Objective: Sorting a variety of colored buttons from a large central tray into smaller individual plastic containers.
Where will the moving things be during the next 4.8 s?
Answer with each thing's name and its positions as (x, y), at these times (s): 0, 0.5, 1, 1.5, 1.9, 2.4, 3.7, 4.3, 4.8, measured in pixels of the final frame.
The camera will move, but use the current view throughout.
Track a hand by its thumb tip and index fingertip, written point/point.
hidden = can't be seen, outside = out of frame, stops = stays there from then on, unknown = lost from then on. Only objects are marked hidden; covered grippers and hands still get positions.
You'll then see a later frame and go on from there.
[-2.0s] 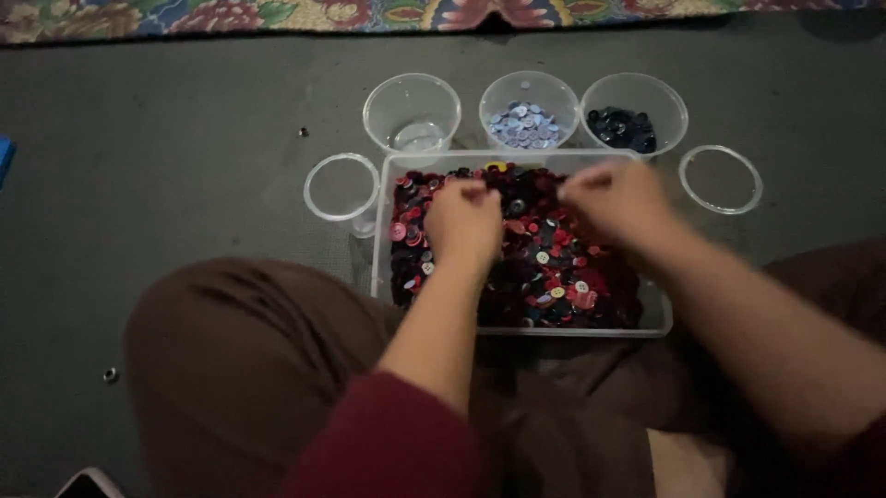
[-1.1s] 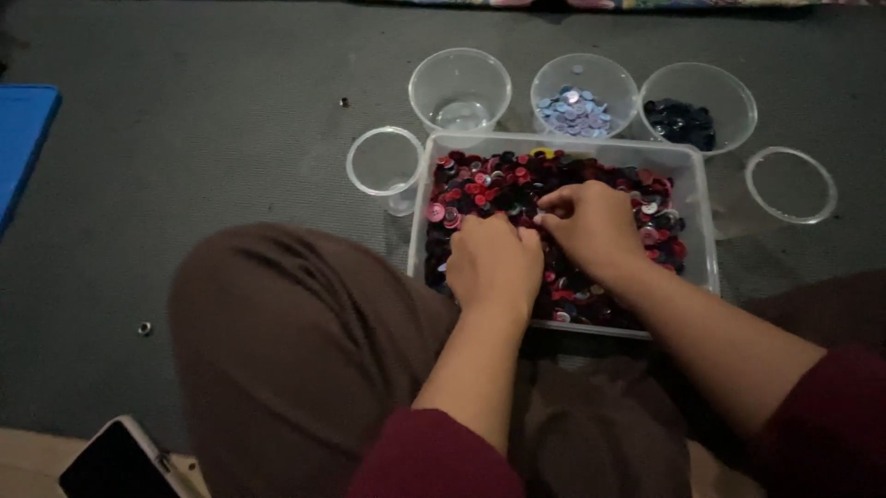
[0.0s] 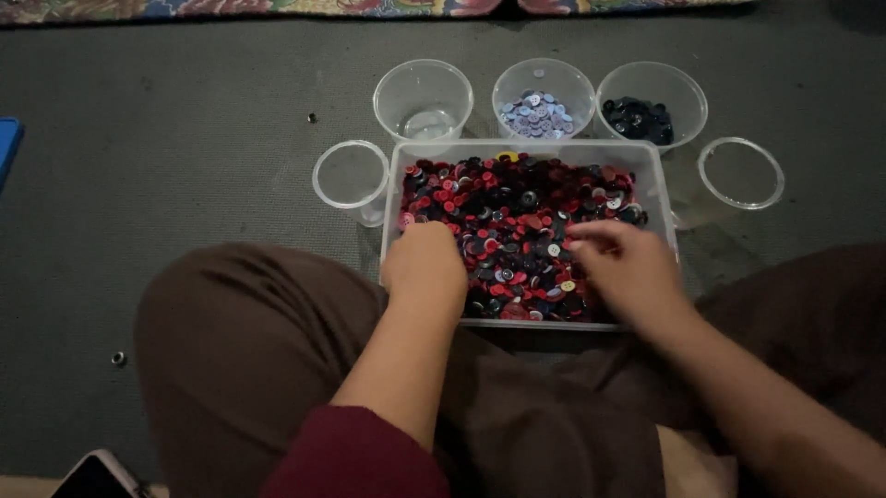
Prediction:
left hand: (427, 257)/(435, 258) (461, 245)/(470, 250) (511, 246)/(512, 235) (515, 258)/(514, 245) (528, 274)/(532, 273) (518, 251)/(517, 248) (542, 201)/(544, 203) (526, 275)/(534, 261) (498, 271)/(504, 272)
right hand: (578, 254)/(570, 237) (552, 282)/(543, 265) (592, 255)/(596, 232) (601, 237)/(601, 220) (597, 234)/(600, 213) (571, 269)/(567, 255) (595, 263)/(591, 250) (591, 256)/(596, 255) (606, 246)/(595, 229)

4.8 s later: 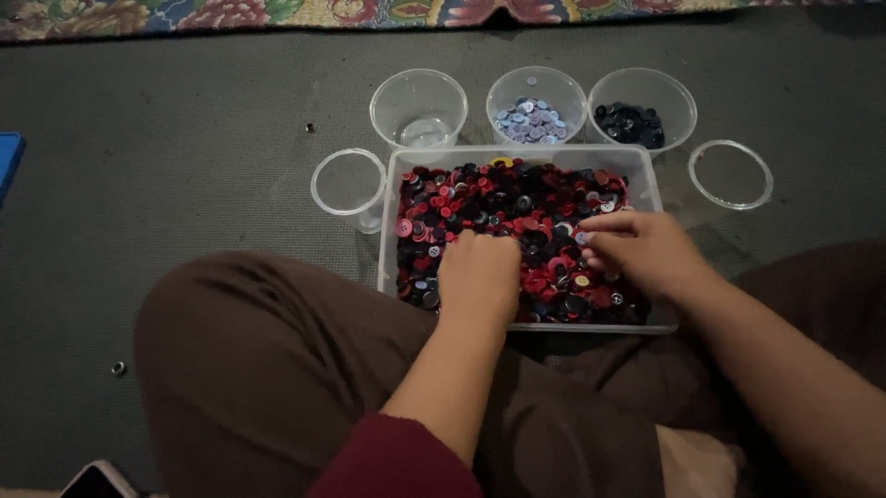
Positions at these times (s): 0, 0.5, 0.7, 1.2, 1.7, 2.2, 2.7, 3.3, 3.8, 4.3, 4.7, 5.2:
left hand: (490, 271)/(496, 273) (520, 242)/(520, 235) (522, 238)/(525, 231) (494, 230)/(485, 219) (536, 249)/(535, 260) (502, 250)/(501, 255) (500, 277)/(505, 279) (527, 296)/(523, 289) (552, 250)/(548, 252) (500, 200)/(483, 194) (503, 284)/(499, 266) (496, 247)/(502, 246)
right hand: (595, 244)/(584, 228) (574, 159)/(568, 145) (542, 245)/(544, 228) (584, 120)/(588, 94) (580, 270)/(548, 246) (571, 279)/(564, 268) (562, 299)/(558, 287) (566, 170)/(579, 186) (579, 281)/(577, 272) (565, 301)/(558, 283) (549, 308)/(543, 289) (599, 278)/(594, 261)

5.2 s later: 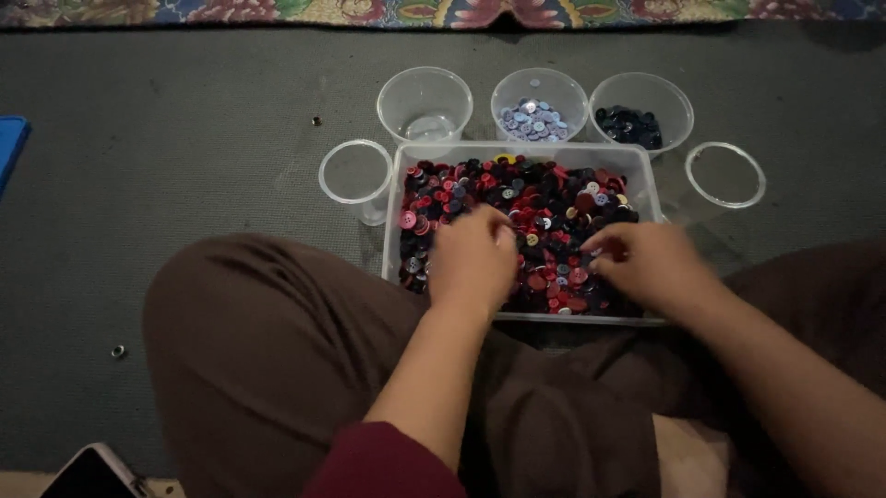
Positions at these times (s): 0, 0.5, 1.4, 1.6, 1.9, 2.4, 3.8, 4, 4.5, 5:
small light blue button: hidden hidden hidden hidden hidden (516, 214) (509, 134) hidden hidden hidden
left hand: (502, 235)/(507, 235) (496, 259)/(487, 246) (494, 250)/(496, 252) (496, 235)/(491, 222) (504, 235)/(499, 228) (512, 228)/(506, 228) (511, 141)/(498, 131) (507, 211)/(507, 201) (513, 225)/(511, 221) (522, 191)/(517, 193)
right hand: (599, 271)/(594, 254) (571, 275)/(568, 269) (574, 283)/(563, 271) (581, 274)/(577, 261) (595, 255)/(596, 242) (601, 221)/(600, 217) (591, 217)/(589, 204) (587, 225)/(589, 209) (583, 222)/(581, 218) (605, 144)/(606, 132)

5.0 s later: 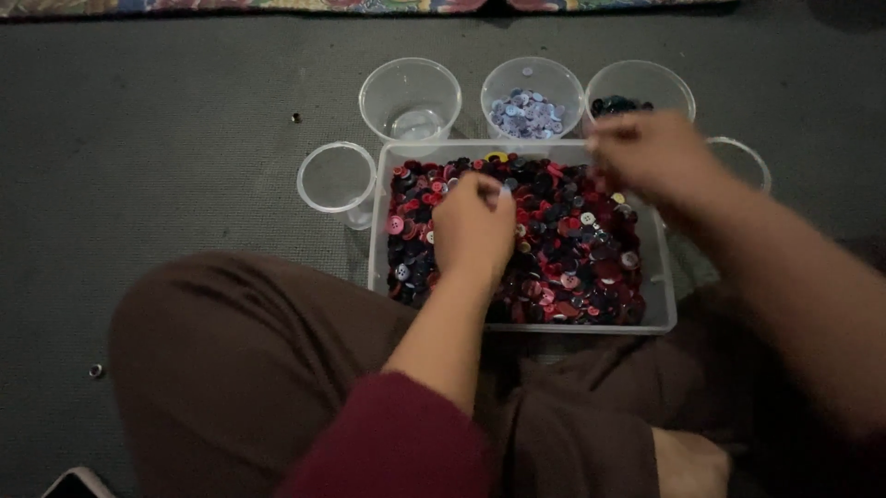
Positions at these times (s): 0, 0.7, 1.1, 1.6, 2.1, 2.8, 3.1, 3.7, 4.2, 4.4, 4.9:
handful of mixed buttons: hidden hidden hidden hidden hidden hidden hidden hidden (522, 239) (517, 200) hidden
left hand: (503, 200)/(498, 201) (540, 272)/(563, 261) (524, 273)/(542, 257) (521, 247)/(526, 243) (518, 275)/(518, 258) (510, 260)/(507, 258) (511, 223)/(504, 229) (481, 288)/(419, 239) (532, 255)/(475, 245) (488, 201)/(460, 185) (485, 245)/(482, 244)
right hand: (588, 147)/(589, 133) (582, 258)/(587, 246) (580, 250)/(579, 237) (586, 264)/(575, 260) (585, 257)/(582, 244) (542, 221)/(542, 217) (558, 169)/(555, 159) (575, 291)/(600, 290) (527, 274)/(540, 259) (563, 215)/(558, 192) (558, 271)/(556, 260)

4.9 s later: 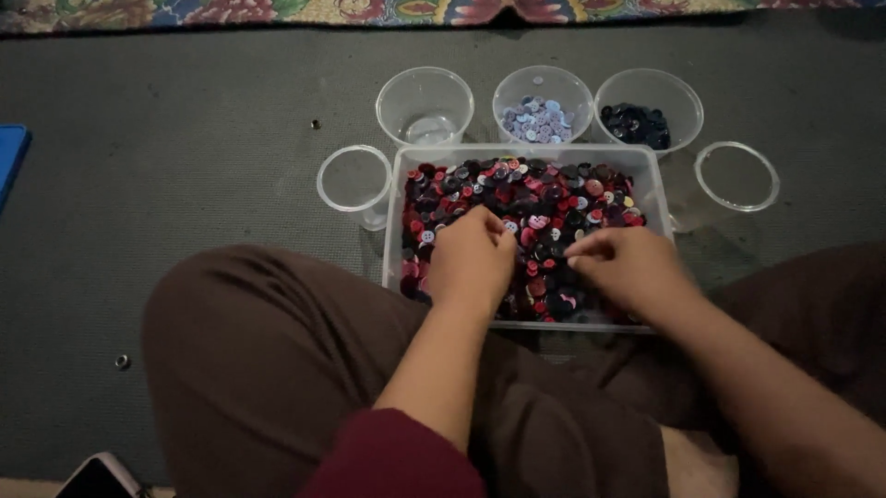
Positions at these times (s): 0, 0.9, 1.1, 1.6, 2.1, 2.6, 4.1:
left hand: (504, 241)/(501, 241) (508, 247)/(506, 235) (508, 248)/(505, 242) (508, 242)/(508, 241) (538, 125)/(529, 126) (508, 249)/(511, 238) (492, 232)/(491, 232)
right hand: (574, 270)/(571, 260) (592, 233)/(589, 221) (591, 215)/(591, 202) (597, 178)/(595, 184) (582, 272)/(584, 262) (586, 293)/(586, 285) (571, 121)/(581, 106)

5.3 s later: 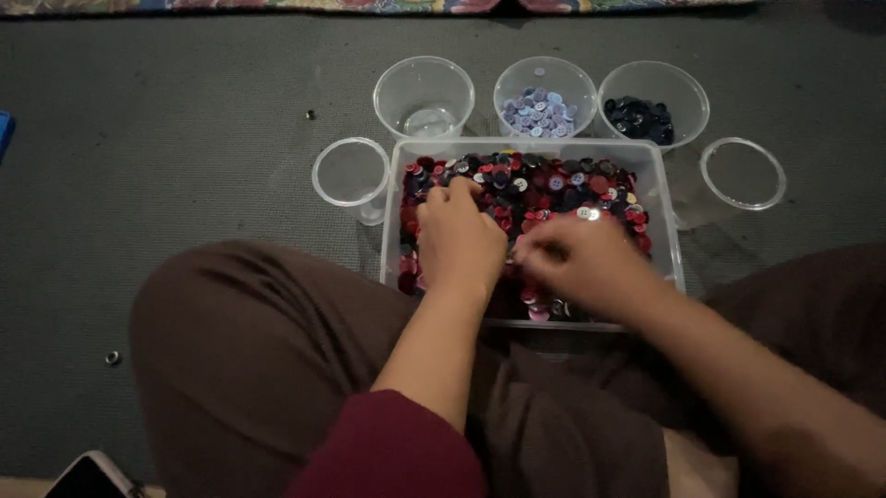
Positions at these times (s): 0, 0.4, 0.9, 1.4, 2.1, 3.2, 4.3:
left hand: (475, 219)/(474, 200) (510, 224)/(507, 209) (554, 177)/(553, 172) (569, 183)/(555, 182) (474, 201)/(467, 196) (525, 302)/(507, 266) (507, 249)/(507, 245)
right hand: (531, 263)/(524, 252) (585, 196)/(585, 181) (582, 124)/(582, 122) (626, 97)/(637, 72) (518, 249)/(528, 203) (589, 288)/(584, 260) (580, 283)/(575, 268)

